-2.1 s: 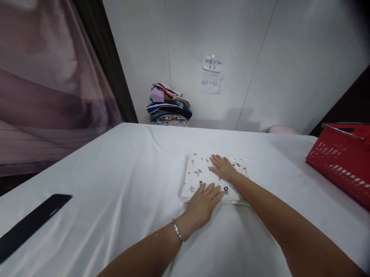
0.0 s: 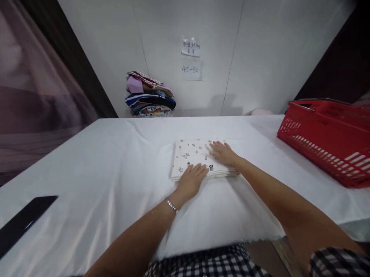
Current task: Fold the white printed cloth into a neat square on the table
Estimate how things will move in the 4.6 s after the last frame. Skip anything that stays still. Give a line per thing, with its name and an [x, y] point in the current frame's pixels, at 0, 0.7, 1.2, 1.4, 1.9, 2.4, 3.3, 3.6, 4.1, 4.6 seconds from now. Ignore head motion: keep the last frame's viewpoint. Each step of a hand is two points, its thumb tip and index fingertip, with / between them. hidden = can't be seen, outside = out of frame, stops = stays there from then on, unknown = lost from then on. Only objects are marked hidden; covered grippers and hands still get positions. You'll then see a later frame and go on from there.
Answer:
left hand: [200, 177]/[209, 170] [199, 177]/[201, 170] [216, 173]/[216, 171] [215, 173]/[216, 171] [214, 172]/[216, 173] [217, 177]/[216, 173] [210, 171]/[214, 172] [209, 171]/[214, 171] [208, 173]/[214, 172] [203, 172]/[214, 168]
right hand: [211, 153]/[210, 146] [233, 174]/[228, 166] [231, 173]/[226, 167] [232, 173]/[225, 167] [234, 171]/[229, 169] [234, 175]/[228, 171] [233, 172]/[229, 170] [233, 172]/[229, 170] [235, 173]/[230, 169] [237, 171]/[232, 170]

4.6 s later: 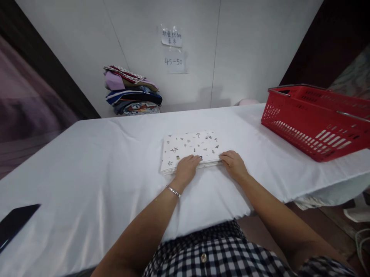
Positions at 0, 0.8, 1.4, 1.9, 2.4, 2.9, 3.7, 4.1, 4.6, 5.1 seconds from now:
left hand: [192, 164]/[202, 159] [192, 165]/[202, 161] [168, 170]/[174, 163] [164, 171]/[172, 163] [163, 172]/[171, 165] [162, 175]/[166, 164] [164, 168]/[163, 159] [167, 176]/[177, 165] [162, 173]/[178, 161] [165, 169]/[178, 161]
right hand: [223, 159]/[218, 158] [212, 165]/[207, 161] [214, 165]/[208, 162] [215, 166]/[208, 162] [215, 166]/[208, 163] [215, 167]/[208, 163] [214, 166]/[208, 163] [219, 166]/[211, 160] [220, 161]/[210, 158] [220, 160]/[209, 157]

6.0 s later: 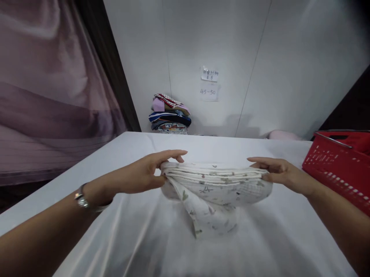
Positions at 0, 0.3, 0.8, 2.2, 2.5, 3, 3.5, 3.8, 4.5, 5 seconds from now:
white printed cloth: [216, 192] [209, 207] [199, 195] [195, 192] [198, 193] stops
left hand: [166, 176]/[185, 151] [170, 153]/[178, 138] [174, 164]/[175, 164] [178, 162]/[177, 162] [210, 168]/[210, 166] [219, 173]/[221, 170] [219, 171]/[221, 170] [221, 172]/[223, 169] stops
right hand: [261, 176]/[247, 161] [240, 165]/[231, 156] [219, 188]/[216, 177] [223, 178]/[224, 178] [224, 177]/[225, 177] [225, 171]/[222, 173] stops

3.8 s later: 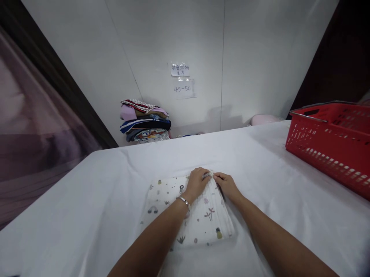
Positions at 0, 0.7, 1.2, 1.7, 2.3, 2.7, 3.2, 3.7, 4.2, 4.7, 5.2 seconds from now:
left hand: [210, 177]/[210, 174] [209, 176]/[210, 173] [209, 176]/[210, 174] [208, 176]/[209, 177] [208, 174]/[210, 170] [207, 176]/[209, 169] [208, 173]/[211, 165] stops
right hand: [213, 177]/[210, 177] [213, 177]/[210, 176] [213, 177]/[209, 177] [213, 178]/[210, 178] [220, 174]/[217, 174] [215, 176]/[214, 179] [214, 174]/[214, 175] [213, 174]/[212, 175] [219, 171]/[217, 170] [212, 174]/[212, 177] [213, 174]/[212, 175]

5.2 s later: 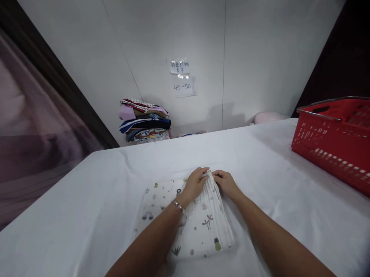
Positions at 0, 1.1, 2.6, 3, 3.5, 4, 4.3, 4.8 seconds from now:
left hand: [206, 177]/[210, 169] [200, 181]/[207, 177] [207, 172]/[210, 166] [205, 180]/[201, 173] [187, 179]/[184, 180] [187, 180]/[186, 177] [194, 198]/[194, 183] [192, 196]/[193, 182]
right hand: [212, 177]/[211, 178] [209, 177]/[211, 179] [209, 173]/[211, 177] [209, 176]/[211, 178] [207, 175]/[208, 172] [208, 175]/[208, 170] [208, 174]/[208, 168] [186, 202]/[189, 183]

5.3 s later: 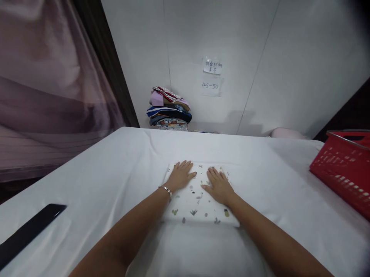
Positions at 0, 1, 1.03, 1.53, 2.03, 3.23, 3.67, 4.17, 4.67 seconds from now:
white printed cloth: [199, 193] [197, 193] [197, 193] [200, 195] [206, 190] [206, 202] [225, 202] [221, 202] [216, 201]
left hand: [195, 174]/[194, 165] [174, 166]/[171, 165] [174, 166]/[171, 165] [177, 164]/[172, 167] [177, 170]/[176, 175] [176, 195]/[174, 195] [200, 213]/[193, 213] [205, 195]/[201, 196] [202, 191]/[202, 199]
right hand: [203, 186]/[206, 172] [222, 168]/[224, 170] [223, 168]/[224, 170] [222, 171]/[226, 165] [217, 157]/[220, 147] [236, 173]/[243, 164] [230, 182]/[228, 176] [207, 166]/[207, 171] [205, 166]/[206, 169]

